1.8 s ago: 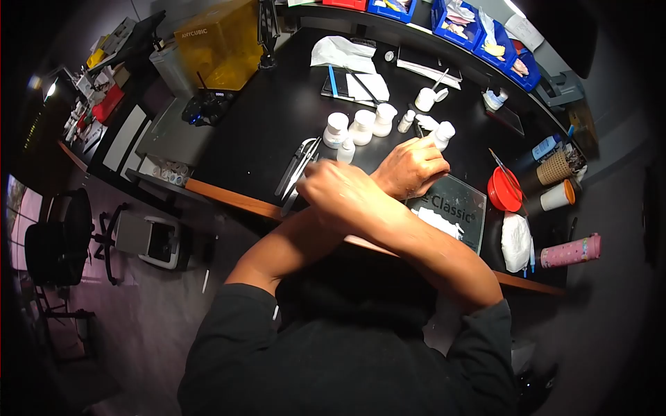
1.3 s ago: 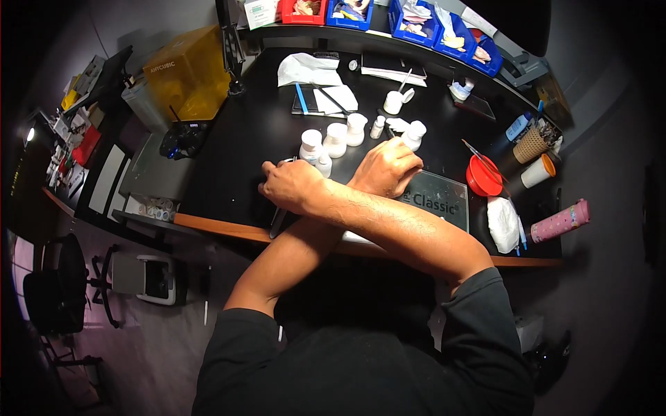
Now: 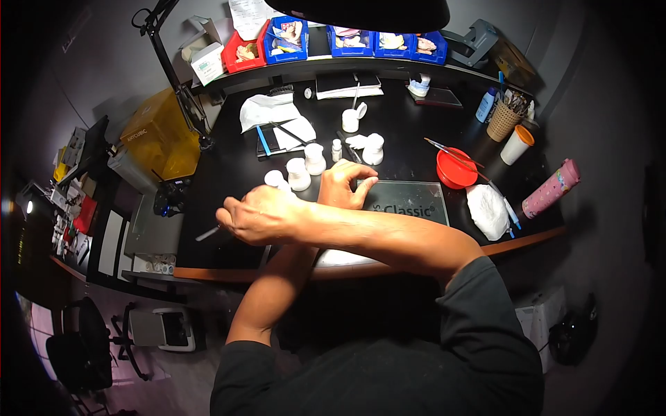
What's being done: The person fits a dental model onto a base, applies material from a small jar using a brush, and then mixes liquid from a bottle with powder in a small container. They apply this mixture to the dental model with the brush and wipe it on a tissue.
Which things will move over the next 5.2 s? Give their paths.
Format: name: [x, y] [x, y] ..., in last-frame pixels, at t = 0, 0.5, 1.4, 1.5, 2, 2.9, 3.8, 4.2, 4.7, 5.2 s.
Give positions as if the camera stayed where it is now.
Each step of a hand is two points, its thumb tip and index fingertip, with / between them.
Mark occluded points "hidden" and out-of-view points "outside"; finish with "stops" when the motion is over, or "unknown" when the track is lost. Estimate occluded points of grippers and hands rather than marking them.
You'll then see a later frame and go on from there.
metal locking tweezers: [216, 230] [405, 174] [396, 168] [389, 165] [379, 171] [385, 176] [383, 164] [384, 170] stops
tiny dental crown: hidden [368, 158] [367, 164] [367, 164] [368, 166] [370, 168] [352, 161] [368, 163] [371, 166] [372, 169]
left hand: [373, 178]/[372, 172] [362, 165]/[363, 154] [365, 170]/[364, 160] [365, 170]/[363, 160] [364, 169]/[364, 161] [366, 172]/[365, 162] [350, 162]/[348, 155] [362, 168]/[363, 159] [366, 172]/[367, 163] [369, 175]/[368, 164]
right hand: [243, 225]/[242, 216] [401, 159]/[394, 159] [397, 168]/[390, 159] [396, 170]/[387, 160] [393, 178]/[382, 166] [393, 180]/[384, 167] [394, 174]/[388, 159] [391, 175]/[388, 162] [386, 176]/[387, 165] [387, 177]/[383, 169]

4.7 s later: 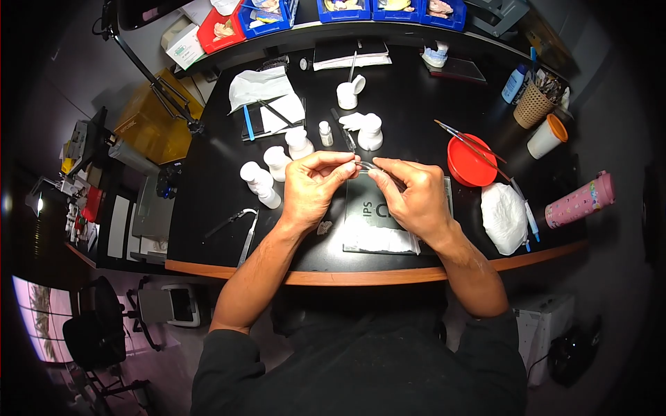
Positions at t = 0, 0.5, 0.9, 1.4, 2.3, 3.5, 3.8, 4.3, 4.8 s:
metal locking tweezers: [373, 168] [373, 170] [387, 175] [375, 190] [380, 188] hidden hidden hidden [397, 195]
tiny dental crown: [357, 160] [358, 164] [361, 169] [352, 196] [354, 194] hidden hidden hidden hidden
gray drawer of small jars: [152, 250] [152, 250] [152, 250] [152, 250] [152, 250] [176, 260] [174, 269] [180, 275] [180, 275]
left hand: [350, 167]/[352, 156] [353, 171]/[354, 157] [338, 164]/[339, 146] [250, 279]/[245, 276] [191, 238]/[184, 231] [207, 280]/[192, 286] [196, 300]/[181, 299] [215, 282]/[218, 272] [204, 273]/[203, 266]
right hand: [374, 175]/[377, 159] [376, 176]/[373, 163] [383, 179]/[381, 170] [380, 199]/[380, 190] [387, 195]/[387, 186] [306, 287]/[299, 283] [313, 261]/[314, 254] [307, 260]/[306, 255] [278, 278]/[270, 273]

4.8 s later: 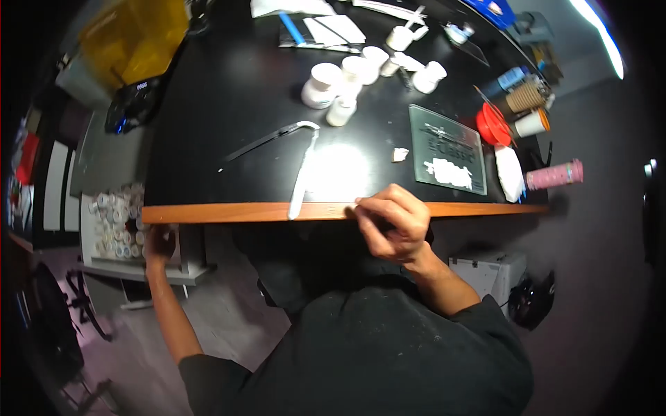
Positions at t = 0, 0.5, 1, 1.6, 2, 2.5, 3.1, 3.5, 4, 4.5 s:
small white paste jar: hidden [359, 248] [424, 202] [420, 198] [421, 197] [421, 194] [419, 194] [421, 192] [434, 189] [460, 165]
round white jar lid: hidden [360, 244] [423, 199] [419, 195] [420, 193] [420, 191] [418, 190] [420, 189] [433, 186] [461, 162]
red plastic bowl: [492, 126] [492, 126] [492, 126] [488, 120] [487, 101] [487, 86] [489, 87] [496, 87] stops
long brown ceramic brush: [494, 110] [494, 110] [494, 110] [489, 104] [483, 96] [483, 85] [490, 76] [497, 77] [500, 85] [500, 85]
IPS Classic glass plate: [448, 150] [448, 150] [448, 150] [448, 150] [448, 150] [448, 150] [448, 150] [448, 150] [447, 152] [469, 135]
left hand: [169, 231]/[167, 221] [370, 252]/[369, 224] [433, 213]/[440, 189] [429, 205]/[435, 183] [429, 204]/[437, 182] [431, 201]/[437, 178] [429, 200]/[434, 177] [430, 199]/[436, 178] [445, 198]/[449, 174] [469, 178]/[472, 153]
right hand: [362, 212]/[363, 204] [413, 247]/[416, 226] [491, 198]/[500, 177] [492, 142]/[497, 90] [489, 116]/[496, 75] [489, 93]/[496, 65] [489, 92]/[492, 74] [493, 92]/[506, 69] [484, 193]/[493, 162] [495, 176]/[502, 159]

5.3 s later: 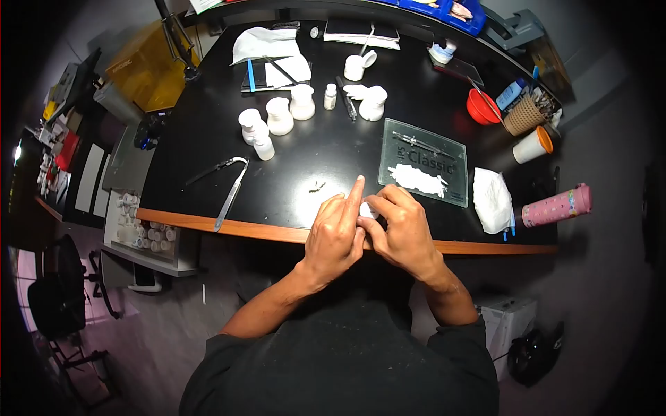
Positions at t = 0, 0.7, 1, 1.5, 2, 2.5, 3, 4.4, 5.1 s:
round white jar lid: [367, 209] [354, 154] stops
thin red-handled brush: hidden hidden hidden hidden hidden hidden hidden [414, 233] [425, 241]
left hand: [358, 228]/[359, 178] [362, 223]/[356, 179] [366, 225]/[360, 179] [359, 224]/[349, 196] [358, 218]/[348, 200] [360, 215]/[356, 201] [358, 216]/[357, 201] [402, 254]/[405, 255] [365, 223]/[363, 199]
right hand: [365, 219]/[368, 205] [363, 171]/[369, 158] [529, 113]/[530, 110] [569, 103]/[570, 102] [543, 86]/[544, 89] [540, 87]/[543, 86] [571, 61]/[576, 60] [418, 239]/[421, 218] [411, 225]/[411, 220]

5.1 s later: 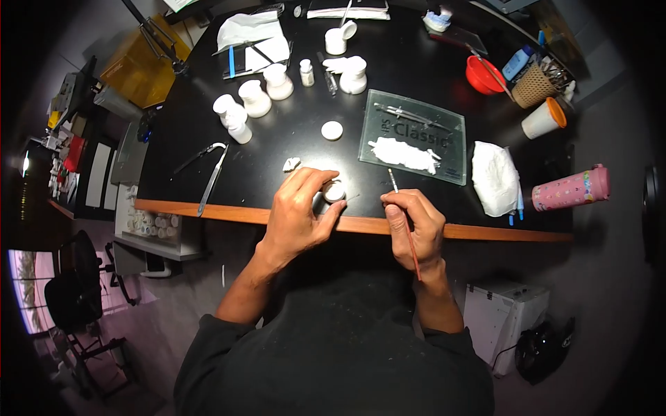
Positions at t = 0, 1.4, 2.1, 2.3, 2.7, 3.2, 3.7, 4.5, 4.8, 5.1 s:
thin red-handled brush: [405, 224] [381, 210] [376, 207] [375, 208] [369, 215] [358, 220] [366, 226] [451, 228] [460, 228] [461, 200]
left hand: [339, 203]/[335, 177] [338, 204]/[328, 178] [335, 205]/[327, 179] [336, 206]/[326, 180] [336, 206]/[325, 179] [336, 204]/[327, 181] [336, 205]/[327, 177] [434, 67]/[422, 56] [441, 43]/[414, 33] [455, 30]/[417, 7]
right hand: [388, 205]/[390, 199] [362, 198]/[351, 175] [360, 197]/[348, 173] [358, 198]/[347, 174] [352, 206]/[344, 184] [345, 205]/[343, 195] [350, 211]/[348, 202] [445, 205]/[446, 199] [453, 206]/[457, 201] [450, 208]/[454, 199]

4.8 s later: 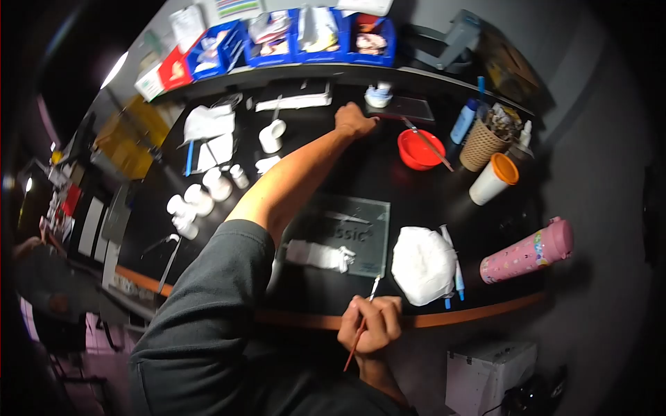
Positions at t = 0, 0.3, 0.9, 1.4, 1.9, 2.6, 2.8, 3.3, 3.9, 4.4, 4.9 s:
thin red-handled brush: [362, 323] [367, 295] [365, 298] [363, 310] [371, 290] [365, 320] [366, 326] [360, 326] [363, 322] [312, 325] [275, 295]
clear glass slab: [402, 108] [402, 108] [402, 108] [402, 108] [402, 108] [408, 111] [406, 113] [400, 113] [367, 119] [260, 176] [193, 315]
left hand: [378, 121]/[354, 114] [397, 102]/[359, 84] [393, 101]/[369, 90] [392, 105]/[371, 93] [390, 91]/[379, 81] [396, 124]/[371, 107] [394, 127]/[371, 111] [388, 136]/[371, 111] [344, 138]/[327, 119] [199, 219]/[204, 162] [162, 331]/[166, 285]
right hand: [356, 303]/[357, 298] [356, 304]/[356, 296] [353, 302]/[353, 296] [352, 298]/[354, 297] [357, 297]/[358, 294] [354, 301]/[360, 298] [354, 303]/[360, 298] [354, 298]/[358, 296] [357, 298]/[359, 295] [286, 306]/[297, 289] [257, 291]/[265, 266]

